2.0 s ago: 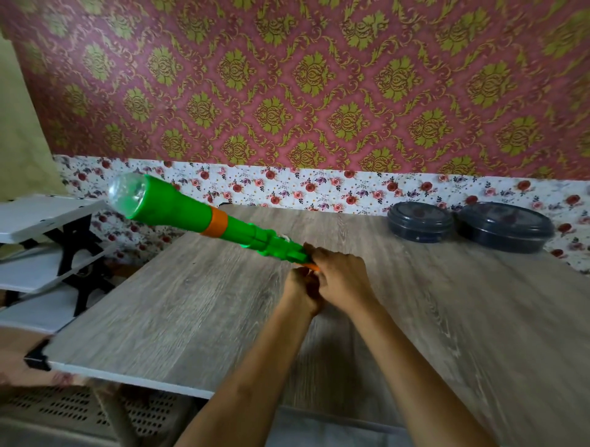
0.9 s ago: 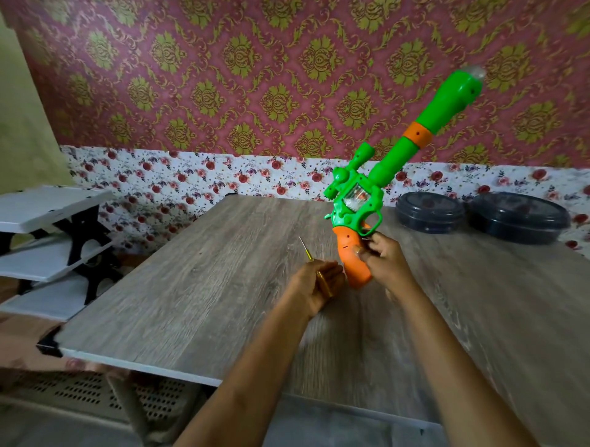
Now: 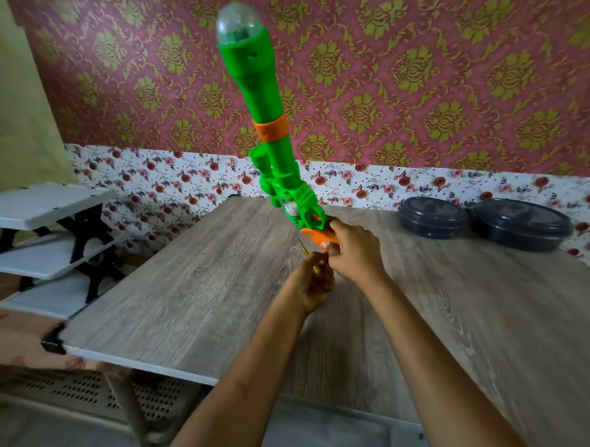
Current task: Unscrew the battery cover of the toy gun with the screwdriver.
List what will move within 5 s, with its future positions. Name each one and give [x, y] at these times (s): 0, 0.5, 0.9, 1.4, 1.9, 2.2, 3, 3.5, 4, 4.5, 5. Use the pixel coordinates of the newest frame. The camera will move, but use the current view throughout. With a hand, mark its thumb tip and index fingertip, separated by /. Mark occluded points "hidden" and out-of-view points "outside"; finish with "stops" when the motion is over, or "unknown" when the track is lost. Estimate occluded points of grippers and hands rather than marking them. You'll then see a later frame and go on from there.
green and orange toy gun: [286, 184] [312, 184] [327, 185] [363, 188] [366, 200] [376, 210] [377, 218] [371, 218] [380, 222] [384, 223] [386, 225]
yellow-handled screwdriver: [311, 261] [309, 262] [310, 260] [317, 250] [317, 250] [289, 240] [287, 239] [318, 258] [314, 252] [271, 240] [266, 237]
orange battery cover: hidden hidden [335, 251] [345, 259] [343, 267] [343, 266] [342, 269] [338, 265] [333, 264] [276, 244] [272, 246]
left hand: [325, 256]/[326, 260] [329, 259]/[332, 260] [333, 260]/[334, 264] [333, 259]/[334, 268] [331, 264]/[329, 264] [300, 254]/[299, 253] [297, 249]/[300, 250] [340, 268]/[328, 268] [332, 264]/[324, 265] [265, 244]/[267, 252] [273, 244]/[271, 238]
right hand: [327, 240]/[325, 215] [334, 245]/[335, 224] [338, 247]/[342, 237] [348, 250]/[349, 238] [344, 252]/[350, 242] [349, 256]/[349, 246] [347, 257]/[347, 251] [341, 262]/[350, 253] [341, 260]/[345, 252] [349, 259]/[353, 251] [348, 260]/[350, 253]

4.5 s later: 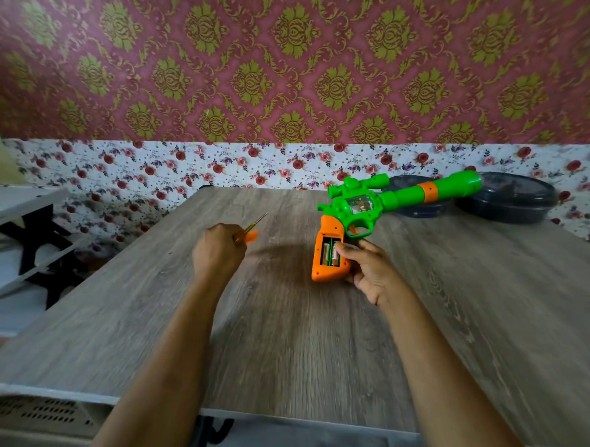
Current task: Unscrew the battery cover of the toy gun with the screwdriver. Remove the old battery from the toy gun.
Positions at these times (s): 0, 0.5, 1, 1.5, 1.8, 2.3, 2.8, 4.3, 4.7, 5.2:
yellow-handled screwdriver: [244, 232] [239, 228] [283, 206] [293, 223] [305, 229] [293, 225] [286, 223] [294, 247] [300, 252] [321, 264]
orange battery cover: [250, 236] [247, 239] [243, 243] [238, 249] stops
left hand: [238, 237]/[240, 245] [247, 236]/[245, 230] [277, 207]/[268, 188] [292, 218]/[293, 185] [308, 227]/[312, 211] [303, 216]/[290, 217] [289, 206]/[280, 218] [305, 243]/[301, 240] [318, 249]/[307, 248] [348, 300]/[344, 290]
right hand: [333, 246]/[336, 237] [332, 248]/[334, 240] [333, 246]/[333, 235] [327, 255]/[323, 234] [328, 255]/[322, 237] [327, 257]/[321, 239] [328, 255]/[323, 235] [331, 250]/[326, 245] [328, 252]/[321, 244] [331, 252]/[331, 248]

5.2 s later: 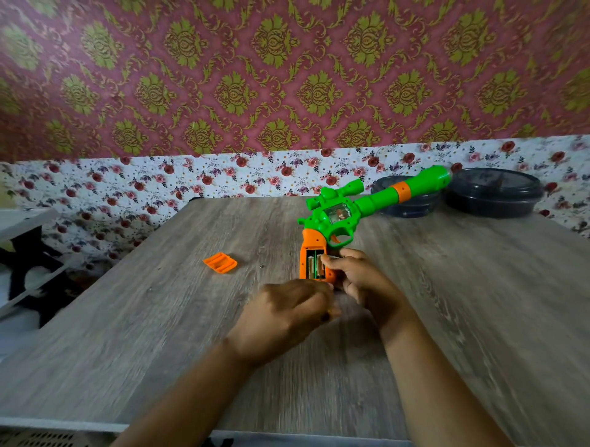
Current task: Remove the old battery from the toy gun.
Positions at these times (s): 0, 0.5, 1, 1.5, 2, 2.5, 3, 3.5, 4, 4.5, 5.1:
green and orange toy gun: [348, 210] [359, 222] [359, 223] [357, 224] [357, 226] [357, 226] [354, 219] [364, 209] [358, 205] [343, 206] [343, 210]
yellow-handled screwdriver: [306, 272] [328, 284] [332, 285] [333, 285] [334, 284] [325, 267] [264, 226] [306, 245] [295, 242] [284, 239] [282, 240]
AA battery: [321, 265] [328, 256] [328, 255] [328, 255] [331, 255] [332, 250] [329, 249] [336, 246] [348, 275] [384, 279] [425, 284]
AA battery: [312, 266] [318, 255] [317, 254] [318, 254] [320, 254] [319, 255] [318, 257] hidden hidden hidden hidden
left hand: [335, 307]/[330, 297] [337, 311]/[340, 305] [341, 317]/[348, 311] [336, 299]/[334, 287] [339, 312]/[347, 306] [324, 293]/[330, 295] [273, 225]/[274, 222] [320, 245]/[314, 231] [314, 237]/[305, 230] [297, 232]/[290, 230] [305, 235]/[296, 250]
right hand: [320, 258]/[318, 254] [326, 251]/[325, 246] [327, 251]/[327, 247] [328, 249]/[323, 245] [329, 250]/[329, 247] [329, 251]/[326, 250] [327, 252]/[321, 247] [348, 235]/[323, 235] [336, 253]/[326, 255] [400, 276]/[412, 262] [312, 252]/[304, 250]

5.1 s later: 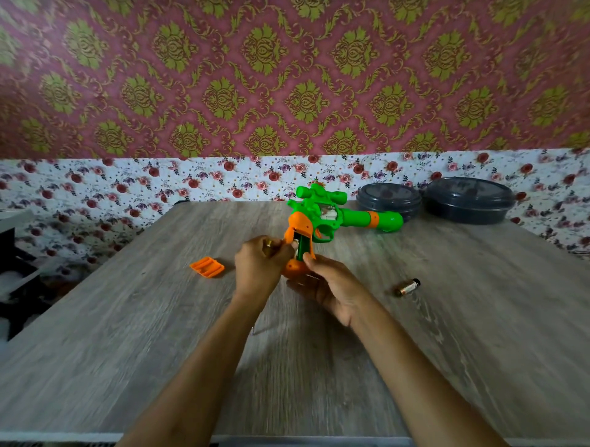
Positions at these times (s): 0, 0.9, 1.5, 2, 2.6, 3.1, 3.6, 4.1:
green and orange toy gun: [330, 216] [319, 204] [324, 202] [319, 201] [315, 199] [314, 201] [316, 199] [320, 201]
yellow-handled screwdriver: [270, 244] [258, 232] [271, 243] [250, 240] [239, 240] [259, 239] [244, 249] [256, 237]
left hand: [293, 240]/[284, 254] [251, 221]/[242, 205] [289, 246]/[269, 234] [249, 227]/[228, 230] [226, 222]/[208, 230] [263, 227]/[241, 225] [228, 233]/[233, 246] [252, 226]/[240, 212]
right hand: [300, 256]/[292, 254] [292, 279]/[289, 256] [297, 276]/[293, 255] [296, 280]/[294, 255] [294, 282]/[290, 257] [295, 280]/[292, 254] [295, 283]/[292, 256] [295, 278]/[291, 252]

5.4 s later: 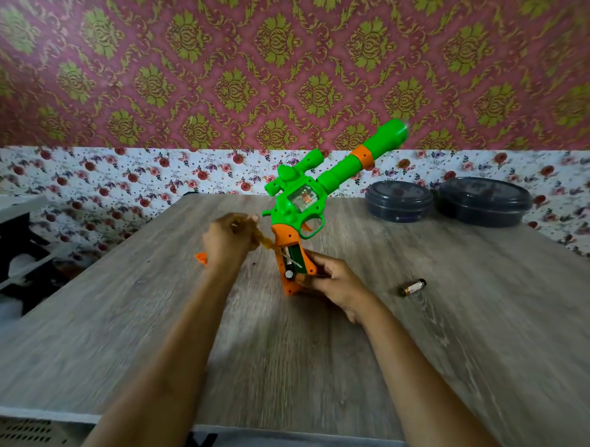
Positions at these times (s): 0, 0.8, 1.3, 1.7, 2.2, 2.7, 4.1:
green and orange toy gun: [313, 193] [333, 212] [346, 210] [374, 220] [372, 223] [370, 220] [303, 235]
yellow-handled screwdriver: [262, 240] [275, 249] [284, 233] [303, 240] [299, 238] [295, 234] [248, 262]
AA battery: [289, 268] [304, 251] [307, 257] [321, 272] [325, 281] [332, 280] hidden
left hand: [254, 210]/[256, 224] [292, 249]/[285, 260] [303, 239]/[288, 242] [330, 256]/[313, 242] [318, 255]/[308, 241] [317, 251]/[305, 238] [261, 262]/[248, 281]
right hand: [293, 276]/[291, 248] [301, 262]/[291, 254] [323, 244]/[295, 259] [328, 255]/[302, 258] [317, 260]/[303, 267] [331, 257]/[310, 261] [390, 261]/[400, 256]

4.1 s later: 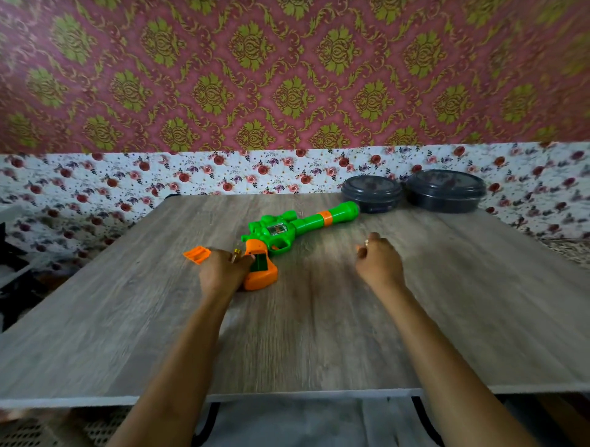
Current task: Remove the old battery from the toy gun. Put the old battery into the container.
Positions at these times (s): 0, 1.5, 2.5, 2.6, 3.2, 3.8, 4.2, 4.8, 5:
yellow-handled screwdriver: [236, 253] [140, 267] [152, 272] [150, 273] [155, 273] hidden hidden hidden hidden
large dark lidded container: [444, 191] [444, 191] [444, 191] [444, 191] [444, 191] [444, 191] [452, 189] [478, 233] [494, 259]
left hand: [247, 255]/[237, 272] [139, 275]/[137, 265] [153, 279]/[150, 268] [153, 277]/[148, 266] [255, 244]/[254, 229] [430, 211]/[430, 191] [436, 199]/[440, 185] [469, 250]/[483, 236] [486, 285]/[510, 264]
right hand: [362, 246]/[371, 241] [275, 282]/[292, 258] [276, 284]/[291, 264] [276, 285]/[291, 264] [329, 250]/[344, 226] [468, 229]/[486, 218] [469, 228]/[484, 216] [493, 273]/[528, 237] [504, 315]/[558, 263]

